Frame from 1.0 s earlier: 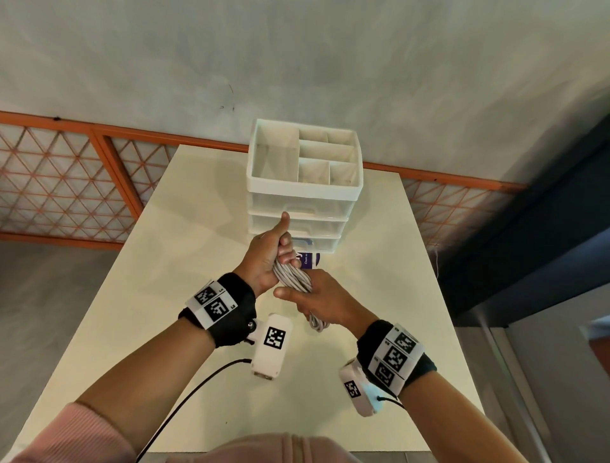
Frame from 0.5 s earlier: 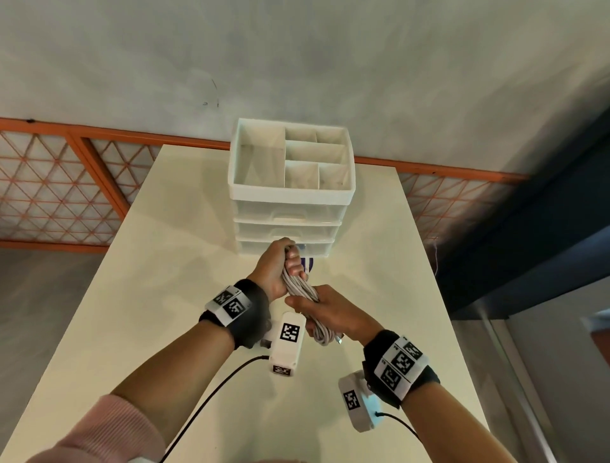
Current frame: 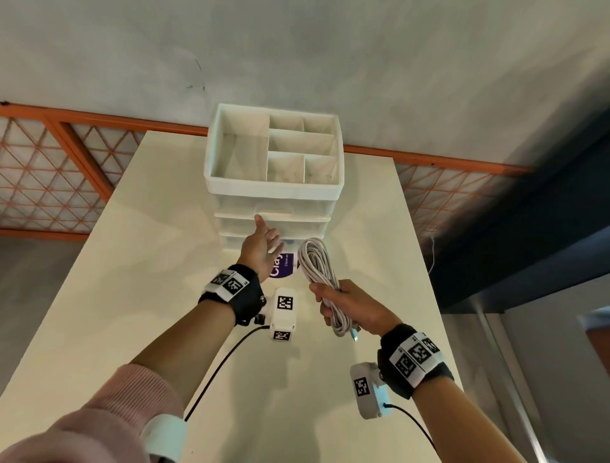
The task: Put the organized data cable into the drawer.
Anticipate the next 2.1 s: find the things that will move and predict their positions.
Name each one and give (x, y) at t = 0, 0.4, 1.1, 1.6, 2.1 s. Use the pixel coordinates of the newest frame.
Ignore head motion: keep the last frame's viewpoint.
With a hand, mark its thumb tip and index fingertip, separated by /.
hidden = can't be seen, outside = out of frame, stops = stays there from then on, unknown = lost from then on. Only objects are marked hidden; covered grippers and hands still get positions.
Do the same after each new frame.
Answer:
coiled white data cable: (326, 285) (304, 255) (289, 243) (283, 238) (291, 242)
clear plastic drawer: (276, 228) (266, 248) (255, 251) (255, 250) (266, 246)
left hand: (262, 215)/(278, 230) (256, 257)/(274, 268) (255, 264)/(274, 270) (257, 262)/(273, 270) (257, 257)/(271, 266)
right hand: (309, 285)/(318, 302) (289, 260)/(293, 271) (264, 239)/(276, 251) (266, 239)/(301, 216) (310, 278)/(331, 249)

